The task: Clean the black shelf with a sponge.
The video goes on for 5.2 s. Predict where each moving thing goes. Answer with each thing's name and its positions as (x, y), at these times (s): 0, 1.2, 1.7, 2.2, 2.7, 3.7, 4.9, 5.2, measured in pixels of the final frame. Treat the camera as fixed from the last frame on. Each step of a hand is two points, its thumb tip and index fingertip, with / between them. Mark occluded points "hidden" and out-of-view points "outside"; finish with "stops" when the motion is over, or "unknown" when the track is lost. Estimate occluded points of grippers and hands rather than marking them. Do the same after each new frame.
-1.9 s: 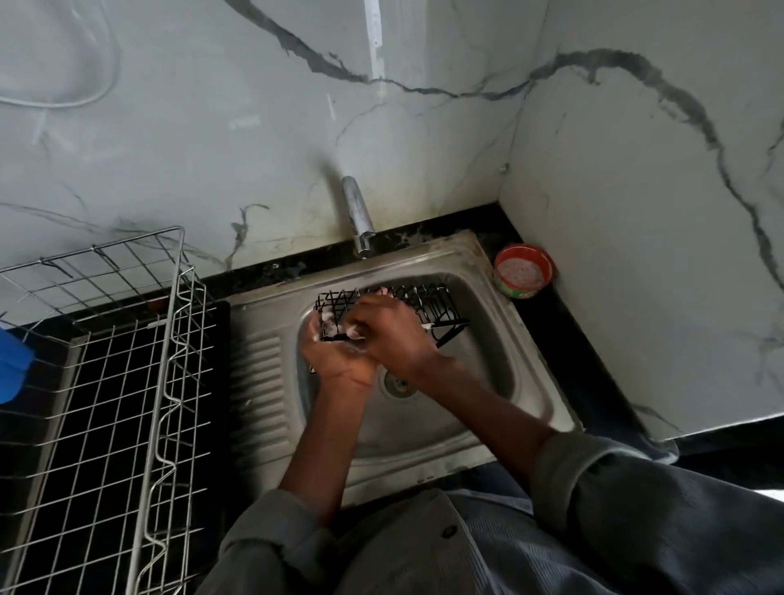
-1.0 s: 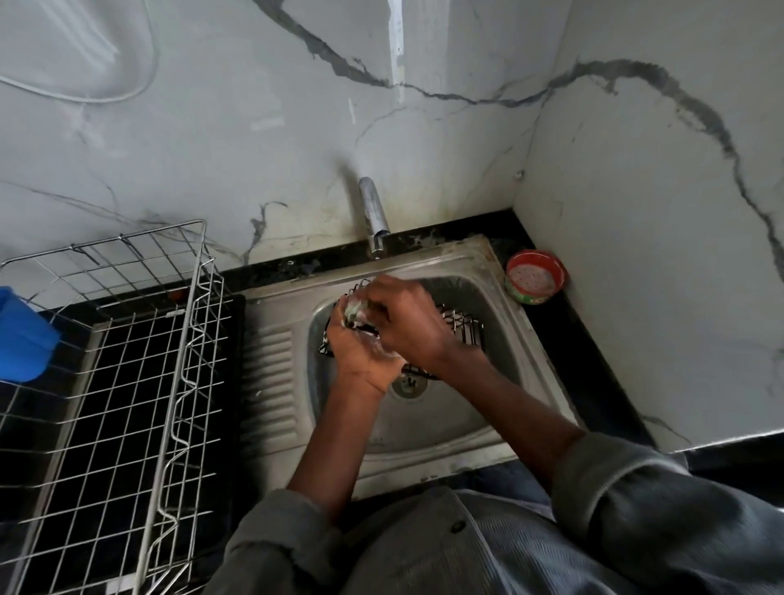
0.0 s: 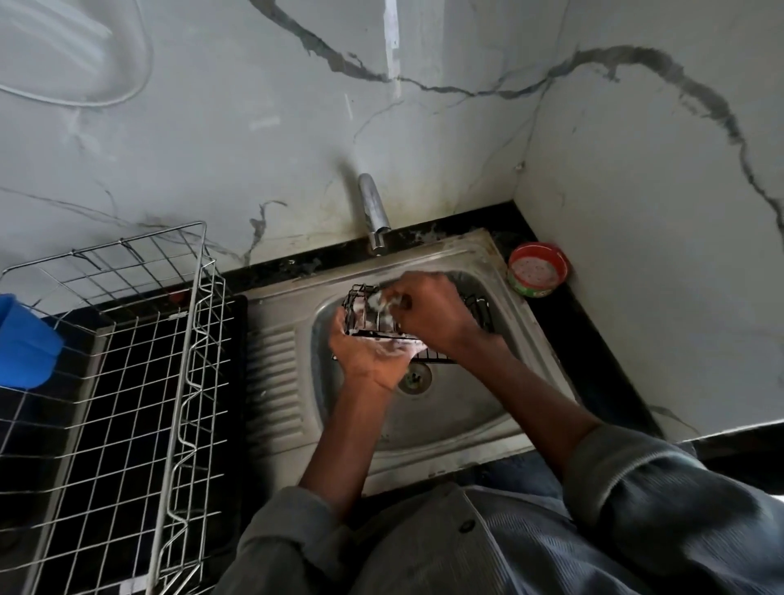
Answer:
black wire shelf: (390, 321) (384, 312) (393, 308) (408, 309) (386, 310) (367, 310) (382, 320) (377, 325)
small green soapy sponge: (379, 302) (390, 311) (411, 310) (427, 299) (422, 290) (385, 309) (395, 276) (391, 302)
left hand: (354, 300)/(382, 291) (353, 291)/(369, 283) (352, 292)/(366, 286) (369, 297)/(383, 290) (379, 287)/(385, 282) (334, 270)/(374, 284) (319, 285)/(370, 278) (315, 286)/(365, 279)
right hand: (397, 308)/(383, 297) (406, 317)/(393, 308) (422, 308)/(411, 301) (436, 301)/(423, 291) (444, 296)/(426, 280) (402, 308)/(387, 298) (414, 285)/(392, 268) (406, 296)/(396, 286)

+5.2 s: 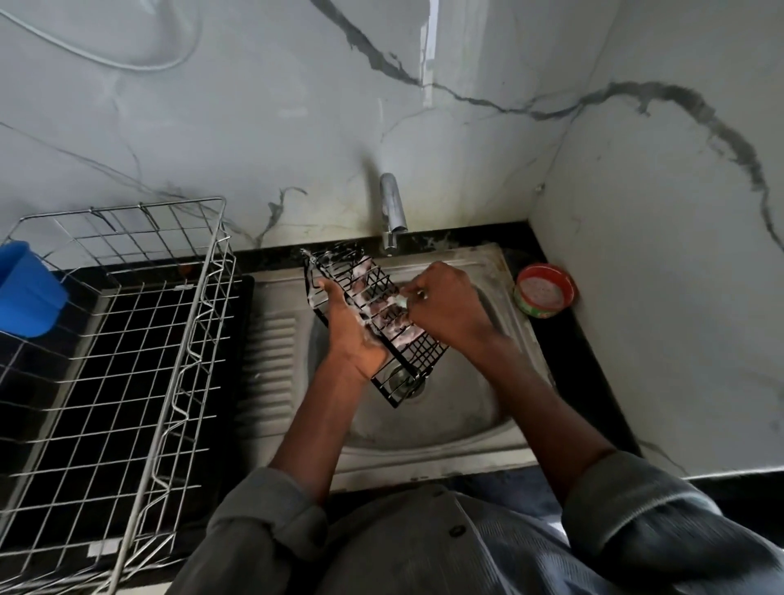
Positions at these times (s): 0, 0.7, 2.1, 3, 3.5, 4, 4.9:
black wire shelf: (381, 321) (379, 321) (357, 293) (370, 313) (364, 314) (352, 300) (358, 295)
small green soapy sponge: (398, 301) (400, 301) (370, 311) (377, 320) (407, 298) (372, 299) (361, 318)
left hand: (326, 275)/(375, 276) (329, 280)/(382, 284) (328, 279)/(378, 280) (333, 283)/(389, 293) (319, 282)/(375, 287) (327, 279)/(381, 276) (346, 288)/(382, 287)
right hand: (413, 297)/(405, 286) (408, 308)/(390, 291) (384, 309)/(365, 298) (391, 323)/(374, 310) (419, 302)/(406, 283) (383, 301)/(370, 290) (375, 314)/(357, 305)

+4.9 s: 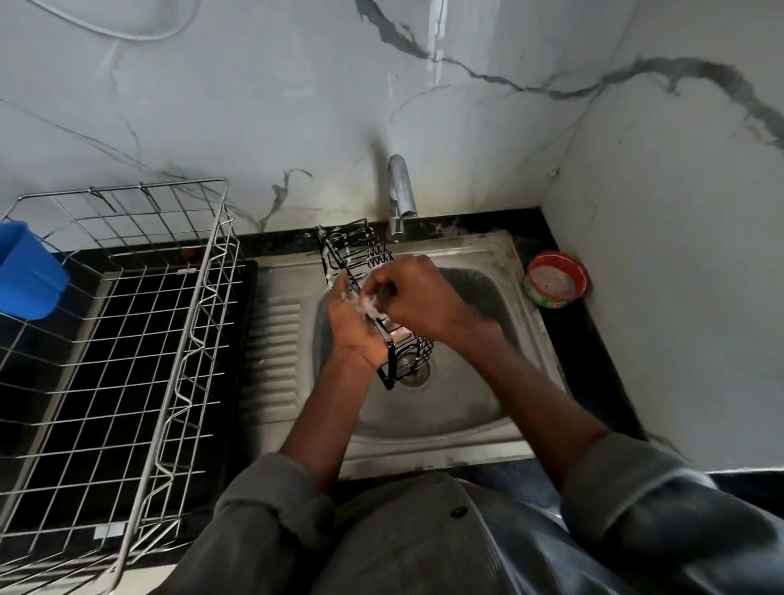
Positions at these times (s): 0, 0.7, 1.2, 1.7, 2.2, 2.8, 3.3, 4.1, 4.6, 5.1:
black wire shelf: (365, 282) (379, 300) (380, 301) (358, 281) (354, 292) (383, 300) (380, 297) (375, 320) (387, 361) (390, 339)
small green soapy sponge: (369, 305) (415, 274) (403, 278) (374, 304) (372, 295) (417, 260) (397, 263) (368, 308) (359, 282) (363, 298)
left hand: (353, 275)/(391, 275) (333, 268)/(389, 271) (339, 262)/(389, 278) (330, 272)/(385, 276) (317, 278)/(365, 265) (346, 258)/(403, 273) (335, 258)/(399, 269) (318, 271)/(389, 278) (337, 269)/(385, 274) (322, 259)/(388, 273)
right hand: (383, 302)/(364, 292) (420, 275)/(409, 262) (403, 287)/(390, 269) (389, 309)/(367, 289) (390, 301)/(373, 284) (418, 261)/(416, 259) (412, 270)/(395, 251) (376, 310)/(365, 298) (369, 285)/(352, 262) (379, 303)/(361, 289)

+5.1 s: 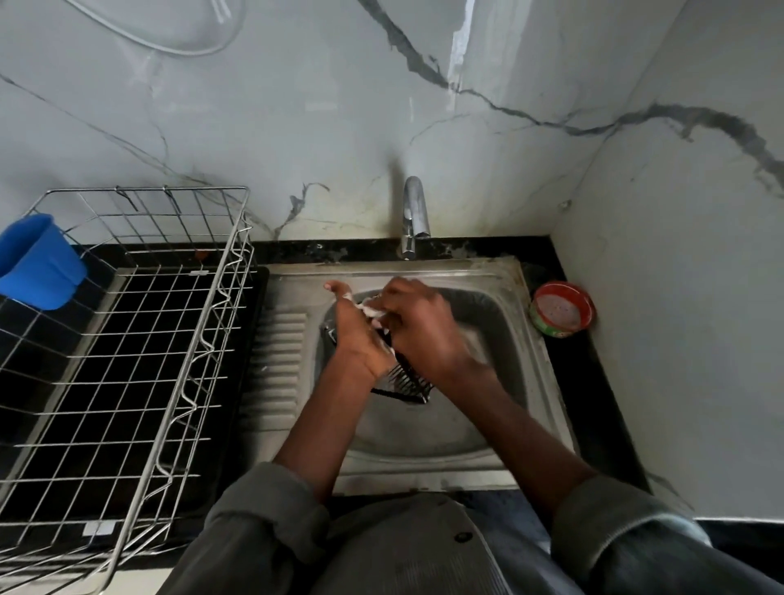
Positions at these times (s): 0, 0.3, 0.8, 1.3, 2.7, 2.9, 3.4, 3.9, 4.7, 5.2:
black wire shelf: (394, 356) (394, 345) (405, 337) (410, 348) (385, 343) (384, 336) (390, 338) (406, 332) (398, 345) (412, 357)
small green soapy sponge: (372, 314) (400, 309) (426, 292) (419, 286) (378, 300) (380, 297) (414, 300) (435, 293) (371, 292) (383, 326)
left hand: (334, 272)/(398, 291) (329, 271)/(402, 292) (356, 266)/(416, 287) (424, 299)/(431, 301) (324, 271)/(391, 285) (327, 268)/(391, 288) (336, 253)/(378, 288) (351, 272)/(402, 270) (373, 289)/(399, 288) (369, 296)/(398, 289)
right hand: (388, 320)/(370, 305) (406, 316)/(395, 293) (423, 305)/(417, 283) (426, 306)/(422, 292) (390, 308)/(381, 291) (396, 302)/(386, 285) (428, 308)/(424, 299) (441, 303)/(434, 291) (391, 295)/(373, 285) (390, 319)/(381, 317)

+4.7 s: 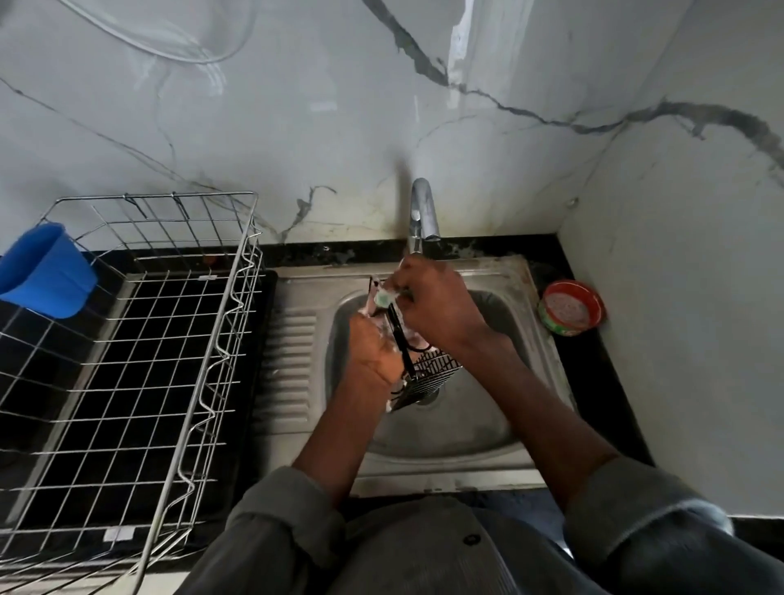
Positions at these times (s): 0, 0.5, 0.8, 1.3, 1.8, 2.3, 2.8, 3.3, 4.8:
black wire shelf: (410, 350) (424, 361) (422, 361) (411, 338) (419, 335) (419, 339) (414, 336) (428, 338) (434, 359)
small green soapy sponge: (383, 297) (397, 331) (402, 333) (421, 298) (421, 296) (429, 318) (441, 310) (464, 294) (419, 324)
left hand: (384, 293)/(411, 293) (379, 300)/(409, 293) (382, 297)/(412, 302) (340, 288)/(393, 278) (365, 274)/(417, 276) (363, 278)/(417, 285) (355, 280)/(404, 280) (396, 280)/(436, 294) (376, 285)/(427, 290)
right hand: (403, 300)/(384, 290) (403, 324)/(394, 322) (411, 330)/(397, 324) (435, 300)/(421, 295) (437, 296)/(425, 286) (457, 322)/(435, 311) (464, 319)/(444, 301) (472, 309)/(464, 294) (428, 321)/(410, 311)

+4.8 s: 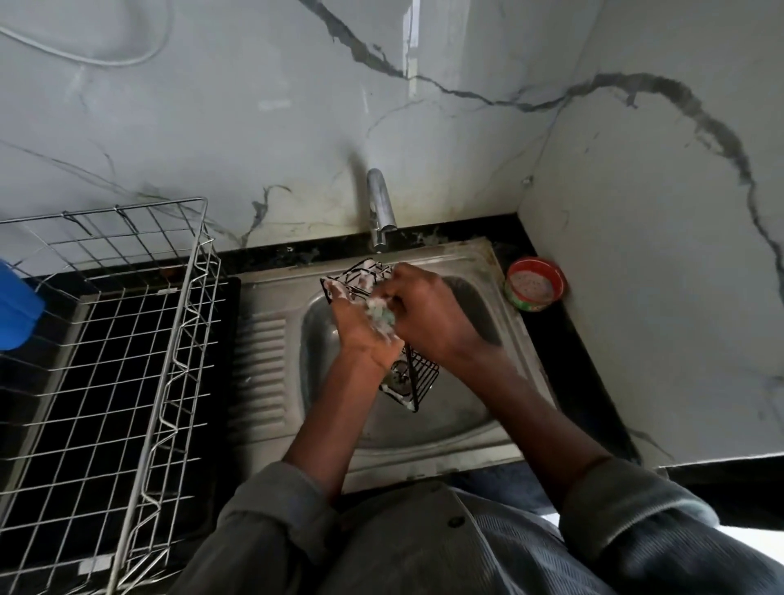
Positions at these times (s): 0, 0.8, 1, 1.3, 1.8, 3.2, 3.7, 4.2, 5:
black wire shelf: (402, 347) (387, 319) (399, 320) (407, 323) (397, 314) hidden hidden (413, 328) (393, 327)
small green soapy sponge: (381, 314) (426, 290) (425, 282) (430, 282) (385, 274) (345, 271) (380, 272) (397, 249) (377, 287)
left hand: (336, 280)/(388, 279) (317, 274)/(366, 274) (339, 257)/(376, 267) (329, 279)/(379, 273) (323, 270)/(385, 260) unknown
right hand: (390, 310)/(371, 302) (437, 299)/(420, 283) (430, 286)/(421, 278) (432, 283)/(423, 279) (402, 278)/(384, 264) (373, 278)/(347, 269) (393, 278)/(374, 262) (414, 257)/(398, 242) (387, 302)/(368, 278)

